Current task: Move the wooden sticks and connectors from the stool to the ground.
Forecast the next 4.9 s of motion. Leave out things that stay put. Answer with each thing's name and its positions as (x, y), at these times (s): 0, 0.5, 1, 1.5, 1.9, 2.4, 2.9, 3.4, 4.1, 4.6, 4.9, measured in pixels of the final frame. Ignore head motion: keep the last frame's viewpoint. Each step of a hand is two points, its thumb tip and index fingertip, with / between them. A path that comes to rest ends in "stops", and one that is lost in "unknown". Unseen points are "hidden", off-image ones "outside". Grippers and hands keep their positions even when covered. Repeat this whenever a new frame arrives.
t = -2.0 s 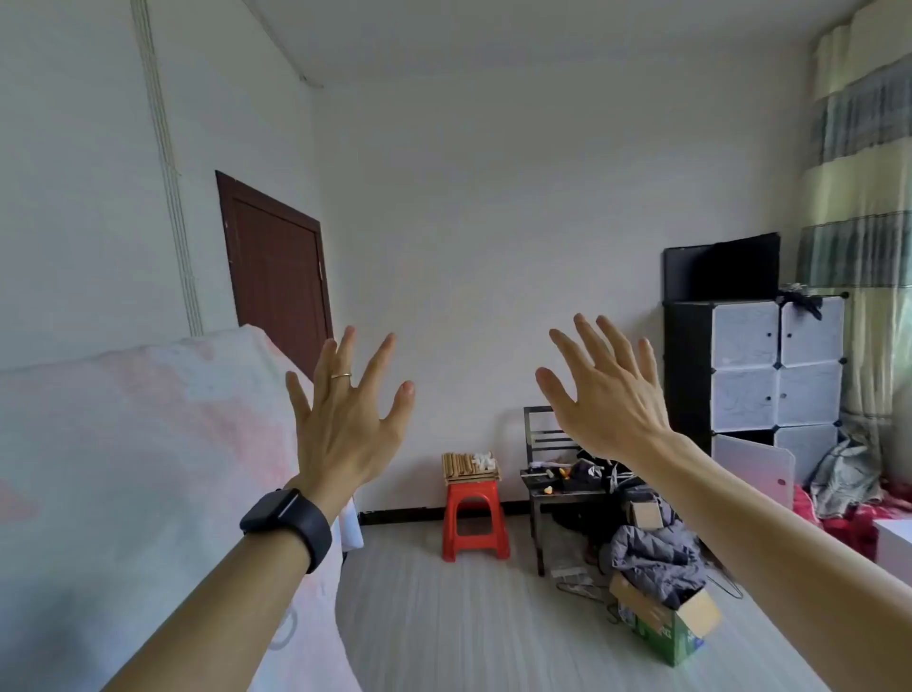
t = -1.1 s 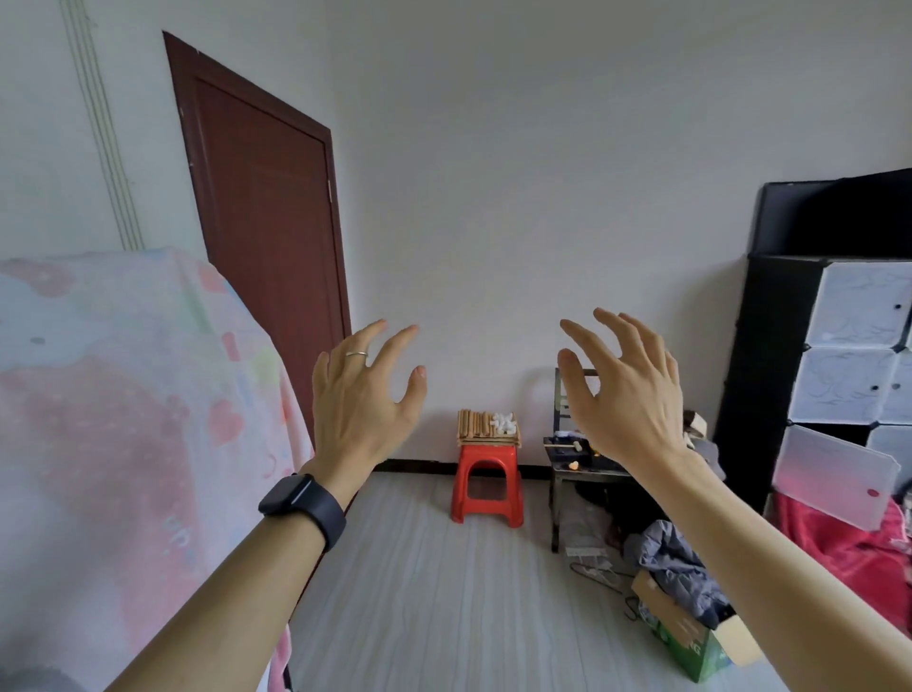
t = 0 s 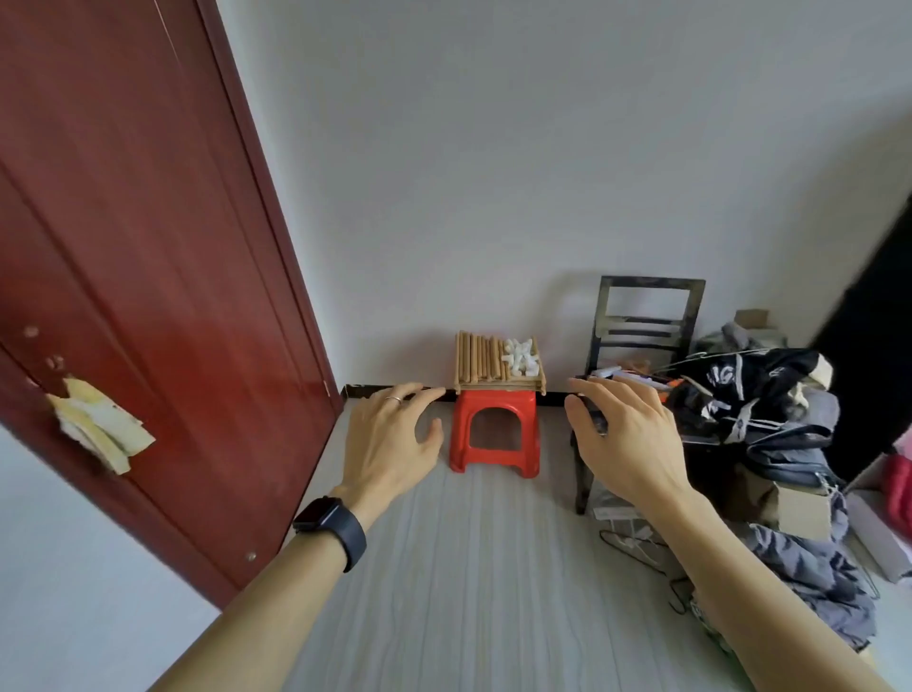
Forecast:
small wooden mallet: hidden hidden (611, 386) (611, 386) (612, 390) (572, 362) (485, 357) (485, 364) (490, 342) (552, 290) (618, 288)
slatted wooden shelf panel: (500, 371) (500, 371) (500, 371) (500, 371) (500, 371) (500, 371) (500, 371) (498, 372) (504, 361) (566, 328) (636, 342)
pile of white plastic connectors: (520, 358) (520, 358) (520, 358) (520, 358) (520, 358) (520, 358) (520, 358) (520, 358) (531, 341) (594, 308) (662, 325)
pair of wooden sticks: hidden hidden hidden (458, 354) (458, 354) (458, 354) (458, 354) (458, 354) (463, 330) (527, 268) (592, 256)
pair of wooden sticks: hidden hidden hidden hidden hidden hidden (469, 342) (469, 342) (471, 329) (532, 268) (595, 259)
bunch of four wooden sticks: hidden hidden hidden hidden hidden hidden (497, 330) (497, 330) (506, 334) (564, 286) (627, 290)
pair of wooden sticks: hidden hidden hidden hidden hidden hidden (474, 351) (474, 351) (477, 338) (534, 282) (598, 275)
bunch of four wooden sticks: hidden hidden hidden hidden hidden hidden (484, 369) (484, 369) (490, 346) (551, 297) (617, 295)
left hand: (434, 420)/(437, 389) (451, 329)/(454, 314) (475, 318)/(475, 313) (515, 344)/(517, 338) (510, 365)/(511, 354) (503, 359)/(505, 346) (469, 348)/(461, 345) (457, 345)/(461, 359) (464, 322)/(468, 337) (537, 263)/(534, 276) (611, 258)/(599, 271)
right hand: (574, 401)/(572, 385) (537, 314)/(539, 309) (543, 315)/(545, 315) (567, 362)/(573, 372) (589, 387)/(596, 404) (553, 366)/(551, 369) (492, 359)/(494, 365) (542, 348)/(545, 361) (548, 334)/(545, 349) (619, 303)/(611, 330) (695, 322)/(687, 341)

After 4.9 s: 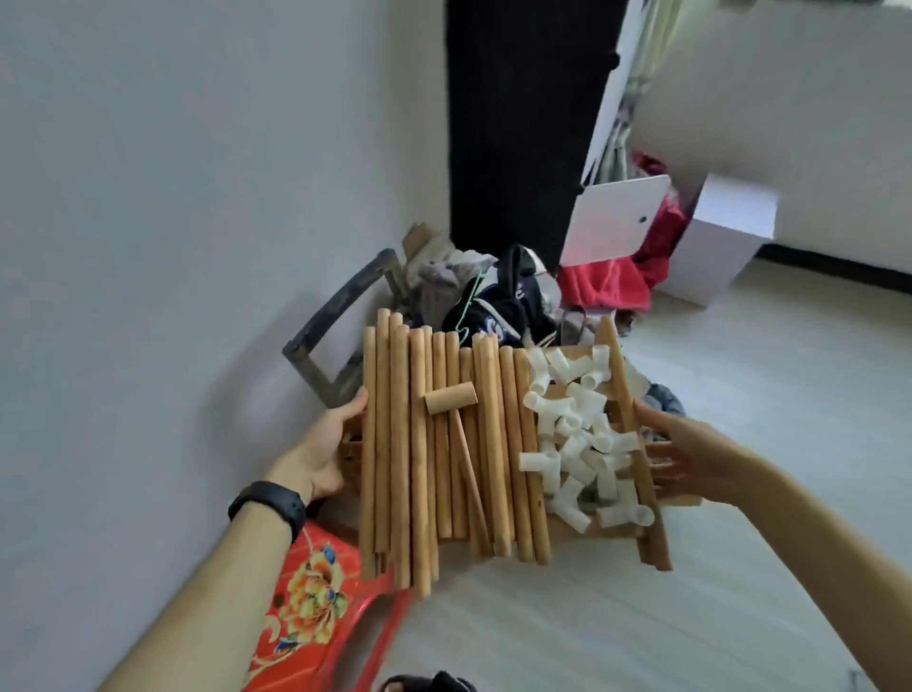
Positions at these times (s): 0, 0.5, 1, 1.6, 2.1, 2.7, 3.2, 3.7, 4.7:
small wooden mallet: (462, 439) outside outside outside outside outside outside (888, 456) (890, 467)
slatted wooden shelf panel: (502, 445) (895, 438) outside outside outside outside outside (895, 472) (897, 478)
pile of white plastic connectors: (581, 437) outside outside outside outside outside outside outside outside
pair of wooden sticks: (375, 445) (883, 372) outside outside outside outside outside (875, 440) (874, 451)
pair of wooden sticks: (399, 454) (848, 391) outside outside outside outside outside (836, 452) (830, 463)
bunch of four wooden sticks: (510, 449) outside outside outside outside outside outside (889, 473) (890, 487)
pair of wooden sticks: (422, 461) (849, 408) outside outside outside outside outside (846, 461) (843, 473)
bunch of four wooden sticks: (456, 439) (874, 401) outside outside outside outside outside (866, 460) (869, 475)
left hand: (371, 388)/(384, 431) (809, 298)/(807, 353) outside outside outside outside outside (858, 422)/(861, 437) (857, 459)/(847, 448)
right hand: (630, 404)/(622, 426) outside outside outside outside outside outside outside outside

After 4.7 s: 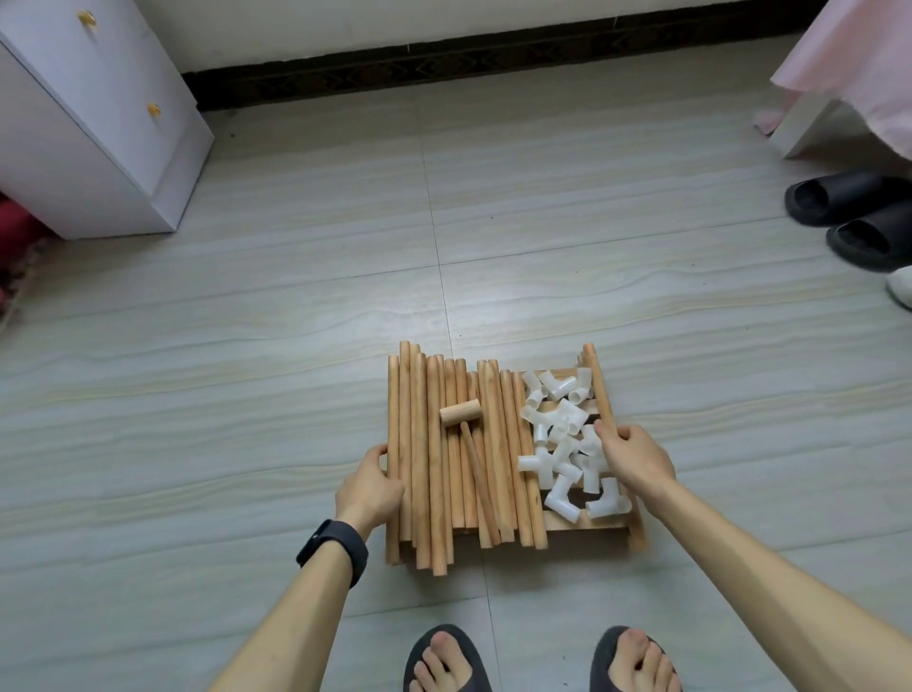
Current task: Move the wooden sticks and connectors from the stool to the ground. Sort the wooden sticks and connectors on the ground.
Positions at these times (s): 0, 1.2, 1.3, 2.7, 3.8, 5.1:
small wooden mallet: (472, 448) (708, 493) (719, 516) (727, 529) stops
slatted wooden shelf panel: (507, 451) (515, 490) stops
pair of wooden sticks: (399, 454) (399, 454) (399, 454) (371, 433) (379, 540) (281, 535)
left hand: (393, 476)/(389, 445) (446, 474)/(410, 436) (446, 474)/(411, 439) (384, 446)/(383, 456) (410, 536)/(438, 518) (294, 561)/(276, 516)
right hand: (601, 419)/(606, 440) (703, 520)/(717, 533) (721, 546)/(738, 556) (532, 413)/(550, 410) (521, 485)/(526, 464) (514, 499)/(555, 460)

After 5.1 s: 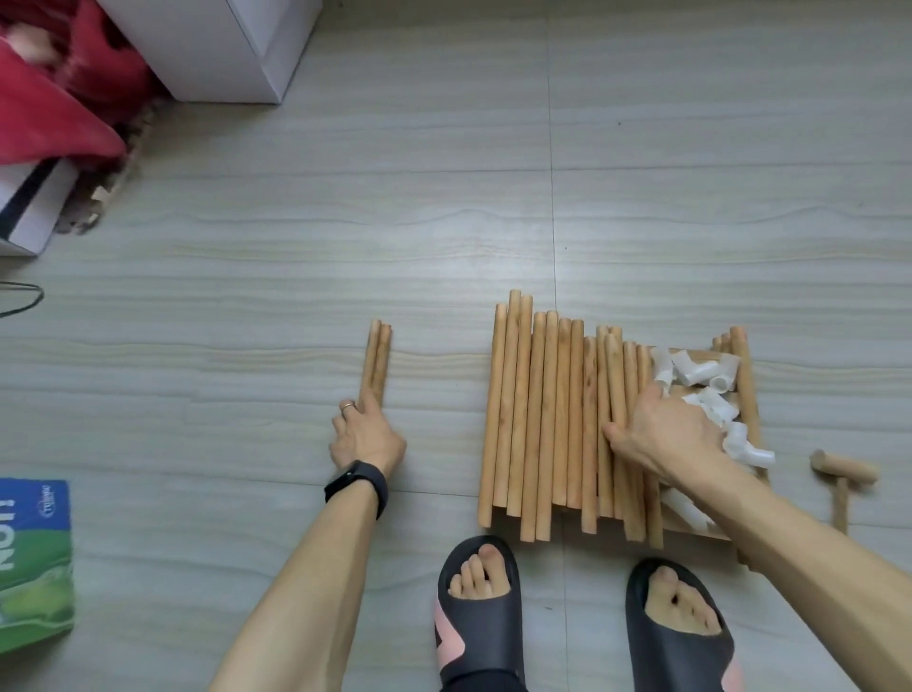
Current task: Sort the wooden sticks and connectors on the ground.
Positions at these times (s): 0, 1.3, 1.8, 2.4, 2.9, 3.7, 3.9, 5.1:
pair of wooden sticks: (370, 407) (354, 418) stops
pair of wooden sticks: (513, 404) (513, 404) (513, 404) (511, 404) (506, 350) (334, 412) (336, 416) (328, 419)
bunch of four wooden sticks: (627, 435) (627, 435) (632, 432) (630, 427) (646, 392) (400, 423) (401, 417) (384, 415)
left hand: (381, 431)/(367, 389) (526, 391)/(487, 386) (534, 399)/(489, 356) (538, 309)/(511, 311) (507, 231)/(504, 245) (353, 314)/(341, 316) (359, 357)/(331, 341) (562, 402)/(531, 370)
right hand: (611, 415)/(662, 386) (623, 414)/(639, 428) (618, 413)/(634, 424) (617, 410)/(630, 415) (624, 370)/(633, 377) (389, 404)/(403, 405) (409, 390)/(425, 390) (567, 414)/(589, 403)

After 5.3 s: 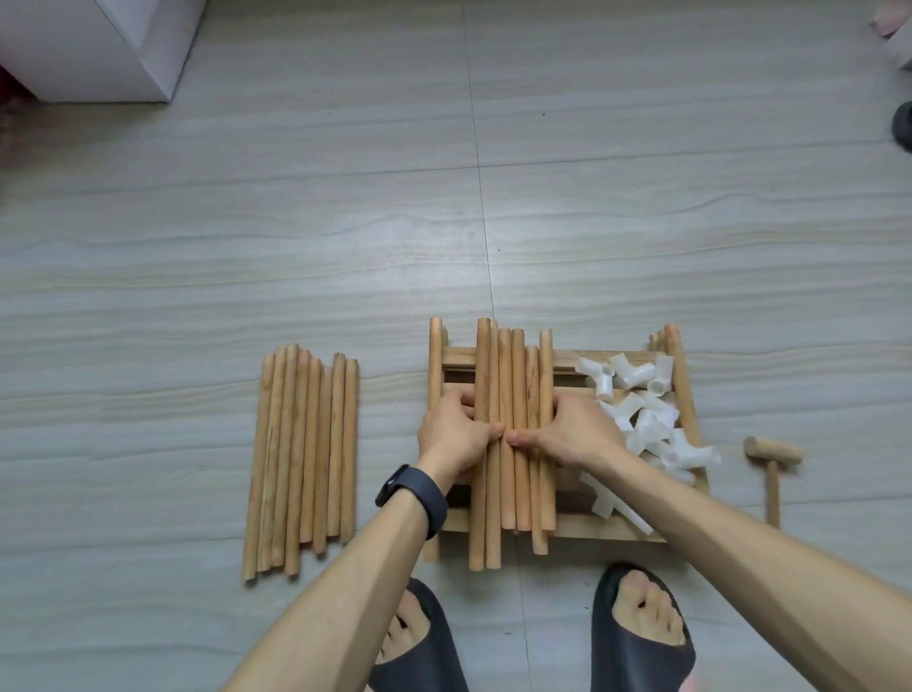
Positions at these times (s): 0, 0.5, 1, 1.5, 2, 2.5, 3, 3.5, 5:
slatted wooden shelf panel: (561, 438) (561, 438) (561, 438) (561, 438) (561, 438) (561, 438) (561, 438) (561, 438) (538, 391)
pile of white plastic connectors: (647, 425) (647, 425) (647, 425) (647, 425) (647, 425) (647, 425) (647, 425) (647, 425) (599, 391)
pair of wooden sticks: (486, 442) (484, 440) (247, 432) (226, 463) (232, 458) (225, 461) (214, 460) stops
bunch of four wooden sticks: (527, 434) (523, 428) (427, 406) (339, 445) (356, 451) (335, 452) (336, 440) stops
left hand: (503, 420)/(484, 396) (491, 415)/(480, 396) (248, 409)/(245, 391) (232, 445)/(216, 423) (294, 458)/(240, 431) (289, 455)/(235, 425) (304, 428)/(258, 395) (484, 483)/(451, 415) (408, 413)/(418, 425)
right hand: (501, 432)/(525, 413) (493, 413)/(514, 402) (395, 395)/(413, 389) (305, 445)/(331, 434) (347, 461)/(367, 439) (330, 486)/(335, 435) (335, 477)/(348, 431) (627, 466)/(622, 419) (624, 453)/(660, 405)

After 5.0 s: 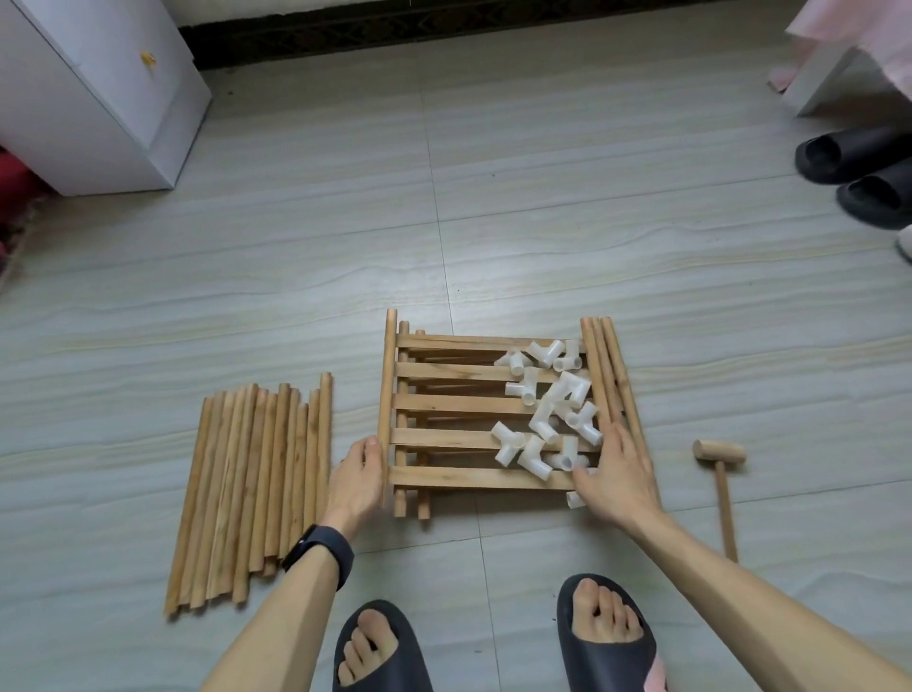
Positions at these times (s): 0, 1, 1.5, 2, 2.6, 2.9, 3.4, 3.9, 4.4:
slatted wooden shelf panel: (493, 410) (662, 410) (491, 380) (492, 398) (437, 390) (445, 403) (402, 415) (475, 419) (481, 425)
slatted wooden shelf panel: (506, 419) (671, 423) (518, 398) (528, 416) (684, 429) (688, 428) (724, 428) (812, 442) (812, 442)
slatted wooden shelf panel: (522, 425) (522, 425) (522, 425) (522, 425) (522, 425) (522, 425) (723, 443) (802, 450) (802, 450)
pile of white plastic connectors: (550, 407) (726, 418) (553, 384) (554, 400) (499, 384) (508, 401) (464, 413) (529, 421) (530, 420)
white plastic three-way connector: (576, 499) (576, 499) (576, 499) (576, 499) (576, 499) (576, 499) (576, 499) (576, 499) (644, 519)
left hand: (372, 437)/(385, 450) (553, 432)/(559, 424) (367, 434)/(378, 411) (374, 440)/(381, 433) (332, 449)/(341, 445) (338, 454)/(347, 451) (292, 470)/(303, 465) (375, 456)/(381, 453) (439, 465)/(413, 429)
right hand: (575, 461)/(607, 415) (779, 460)/(786, 468) (612, 427)/(620, 407) (636, 411)/(599, 428) (840, 443)/(814, 475) (643, 446)/(677, 419) (579, 452)/(582, 417) (596, 520)/(602, 515) (651, 488)/(641, 484)

